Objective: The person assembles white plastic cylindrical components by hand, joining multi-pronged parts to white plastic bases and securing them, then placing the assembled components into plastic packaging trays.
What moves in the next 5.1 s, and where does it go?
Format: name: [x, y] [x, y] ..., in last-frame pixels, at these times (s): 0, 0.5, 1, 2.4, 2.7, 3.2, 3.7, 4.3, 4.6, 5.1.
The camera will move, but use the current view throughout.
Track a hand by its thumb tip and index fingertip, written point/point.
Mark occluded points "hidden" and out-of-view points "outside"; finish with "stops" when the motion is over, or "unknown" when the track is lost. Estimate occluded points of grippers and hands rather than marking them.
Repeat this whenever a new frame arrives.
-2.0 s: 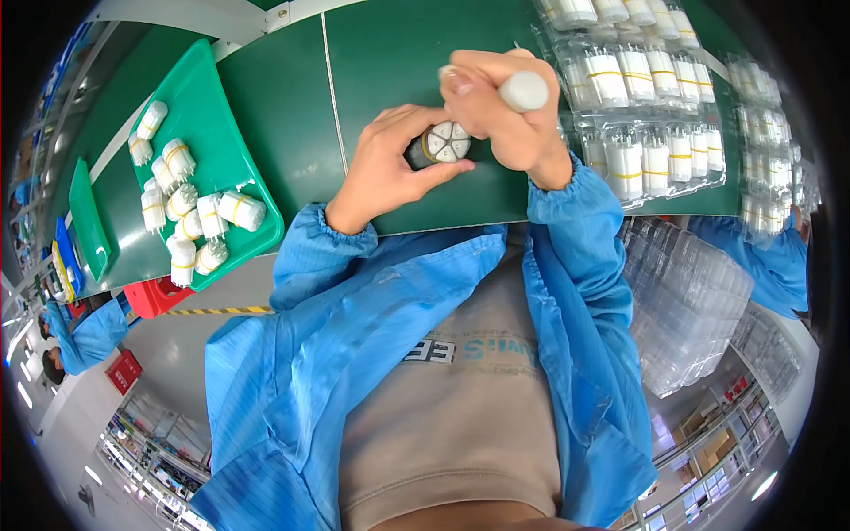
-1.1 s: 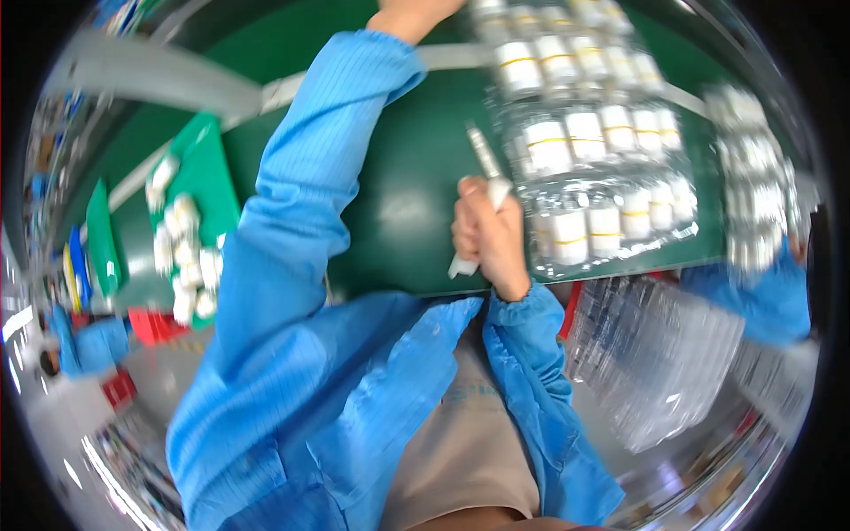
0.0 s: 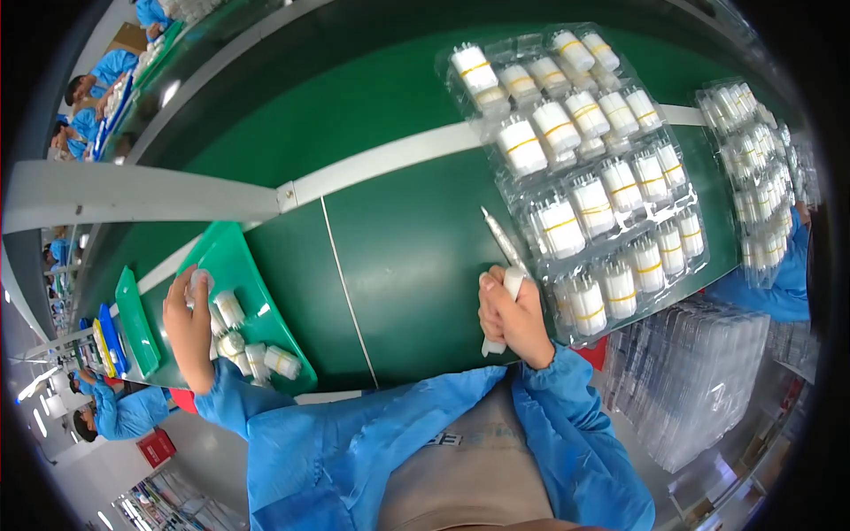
white glue tube: [503, 311] [514, 304] [534, 328] [498, 303] [490, 304] [486, 306] [480, 321] [471, 316] [452, 324] [473, 311]
banded bundle of white parts: [199, 284] [439, 271] [476, 298] [466, 308] [467, 311] [461, 310] [469, 311] [462, 312] [459, 314] [455, 305]
left hand: [201, 279]/[196, 264] [458, 282]/[436, 256] [478, 320]/[476, 276] [468, 318]/[477, 282] [473, 320]/[477, 285] [478, 318]/[467, 279] [478, 319]/[469, 289] [472, 330]/[470, 272] [468, 330]/[469, 271] [464, 324]/[460, 283]
right hand: [479, 280]/[498, 300] [510, 264]/[516, 295] [575, 334]/[552, 337] [500, 308]/[511, 306] [509, 291]/[509, 313] [500, 275]/[503, 303] [455, 299]/[479, 312] [465, 297]/[478, 310] [429, 313]/[457, 324] [492, 294]/[492, 313]

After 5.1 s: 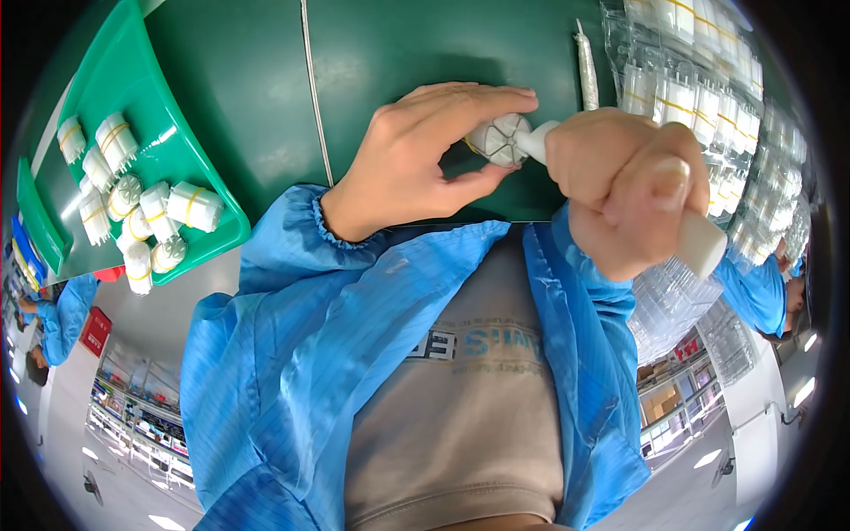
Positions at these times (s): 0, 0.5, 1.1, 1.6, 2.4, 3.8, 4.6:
white glue tube: [616, 189] [611, 195] [591, 201] [610, 189] [614, 187] [543, 185] [544, 188]
banded bundle of white parts: [503, 138] [496, 144] [497, 154] [486, 150] [440, 154] hidden hidden
left hand: [503, 168]/[526, 110] [491, 161]/[523, 124] [484, 166]/[521, 131] [508, 168]/[523, 120] [494, 150]/[497, 129] unknown
right hand: [688, 199]/[636, 204] [669, 210]/[635, 210] [579, 178]/[562, 190] [670, 195]/[616, 190] [641, 139]/[621, 169] [557, 126]/[552, 170] [552, 132]/[547, 178]

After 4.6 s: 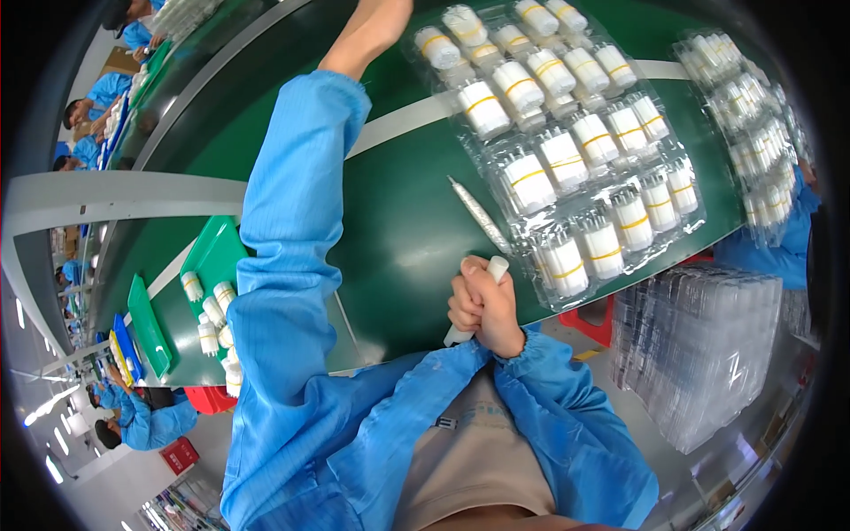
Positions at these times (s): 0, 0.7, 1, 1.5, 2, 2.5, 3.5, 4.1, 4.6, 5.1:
white glue tube: [478, 301] [484, 304] [482, 301] [472, 300] [491, 298] [490, 307] [519, 378] [463, 311] [451, 325] [452, 317]
banded bundle of white parts: [465, 25] [502, 18] [502, 31] [497, 47] stops
banded bundle of white parts: [191, 285] [191, 285] [191, 285] [191, 285] [195, 284] [198, 283] [449, 304] [463, 312] [467, 316] [460, 316]
left hand: outside [487, 3]/[485, 7] [501, 6]/[488, 14] outside/[468, 12] [217, 279]/[206, 262] [198, 285]/[183, 272] [458, 305]/[450, 285] [471, 307]/[467, 296] [462, 320]/[465, 304] [460, 310]/[458, 293]
right hand: [464, 261]/[480, 294] [480, 261]/[493, 295] [478, 258]/[492, 292] [473, 254]/[487, 288] [495, 244]/[510, 286] [497, 252]/[509, 298] [534, 429]/[529, 401] [489, 347]/[473, 334] [416, 371]/[466, 354] [423, 347]/[472, 346]

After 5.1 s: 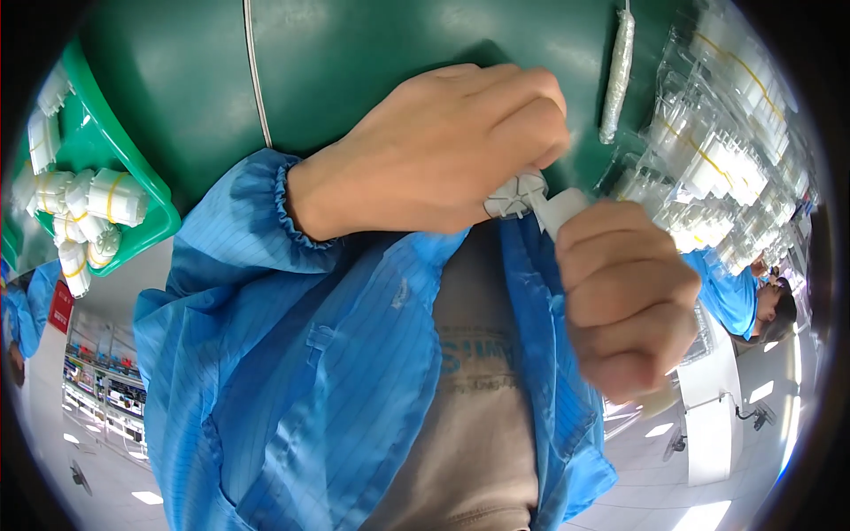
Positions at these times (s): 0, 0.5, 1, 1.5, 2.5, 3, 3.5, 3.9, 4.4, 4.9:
white glue tube: [606, 285] [609, 290] [611, 288] [601, 296] [614, 263] [636, 269] [619, 288] [569, 167] [553, 155] [565, 170]
banded bundle of white parts: [515, 192] [515, 191] [514, 188] [508, 196] [501, 183] [500, 170] [473, 162] [372, 144] hidden hidden
left hand: [502, 169]/[531, 157] [472, 190]/[550, 163] [472, 186]/[549, 163] [465, 197]/[529, 179] [486, 186]/[567, 134] [468, 179]/[569, 128] [470, 177]/[549, 135] [413, 226]/[450, 40] unknown
right hand: [626, 414]/[605, 337] [642, 377]/[604, 329] [661, 405]/[615, 335] [616, 425]/[598, 337] [632, 373]/[593, 291] [705, 389]/[640, 315] [635, 348]/[603, 278] [582, 105]/[558, 154] [578, 100]/[541, 146] [576, 120]/[554, 159]

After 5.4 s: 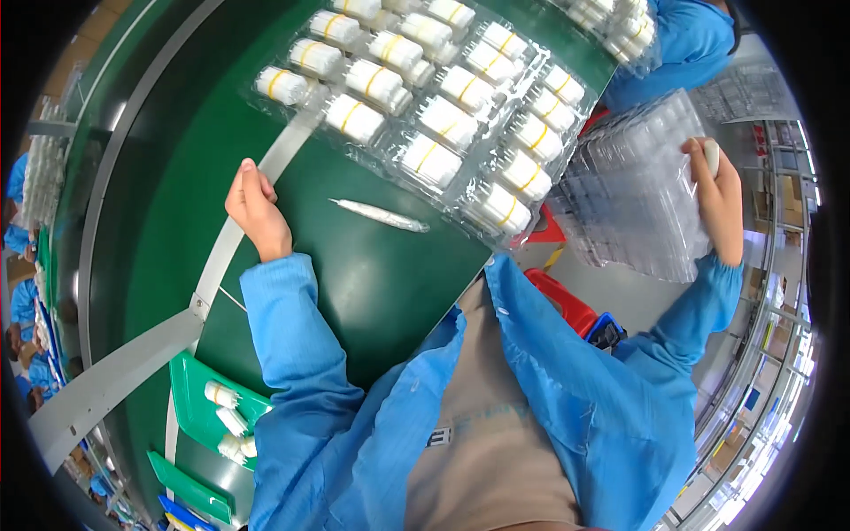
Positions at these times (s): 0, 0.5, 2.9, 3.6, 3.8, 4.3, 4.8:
white glue tube: [709, 166] [706, 179] outside [486, 11] [488, 24] [480, 34] [484, 44]
clear plastic packaging tray: [644, 183] [653, 177] [504, 129] [417, 87] [417, 82] [408, 81] [409, 82]
left hand: [248, 159]/[266, 190] [262, 141]/[276, 173] [257, 136]/[287, 119] [317, 125]/[328, 111] [324, 126]/[299, 104] [319, 130]/[308, 109] [321, 129]/[323, 113]
right hand: [693, 152]/[686, 155] [694, 171]/[700, 167] outside [483, 23]/[457, 17] [487, 30]/[461, 24] [475, 38]/[447, 30] [494, 48]/[456, 37]

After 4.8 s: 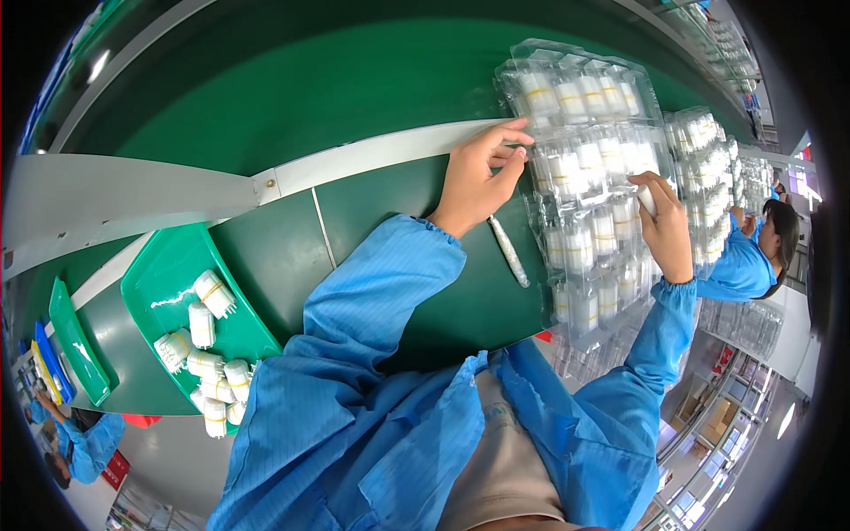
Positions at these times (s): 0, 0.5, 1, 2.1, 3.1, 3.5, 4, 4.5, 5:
white glue tube: [647, 202] [633, 387] [498, 304] [497, 308] [558, 324] [544, 335] [542, 334] [543, 325] [532, 335]
banded bundle of white parts: [214, 293] [214, 293] [214, 293] [473, 285] [483, 315] [489, 316] [488, 318] [482, 315] [476, 316]
clear plastic packaging tray: [595, 183] [589, 231] stops
left hand: [520, 153]/[530, 142] [522, 152]/[517, 142] [217, 298]/[205, 275] [485, 288]/[470, 259] [495, 337]/[501, 300] [493, 330]/[503, 300] [490, 330]/[506, 299] [467, 325]/[501, 292] [472, 326]/[489, 295]
right hand: [649, 208]/[638, 182] [617, 368]/[613, 360] [492, 259]/[473, 269] [498, 268]/[482, 265] [609, 323]/[577, 333] [561, 341]/[553, 347] [545, 328]/[540, 339] [567, 321]/[559, 337] [544, 339]/[545, 344]

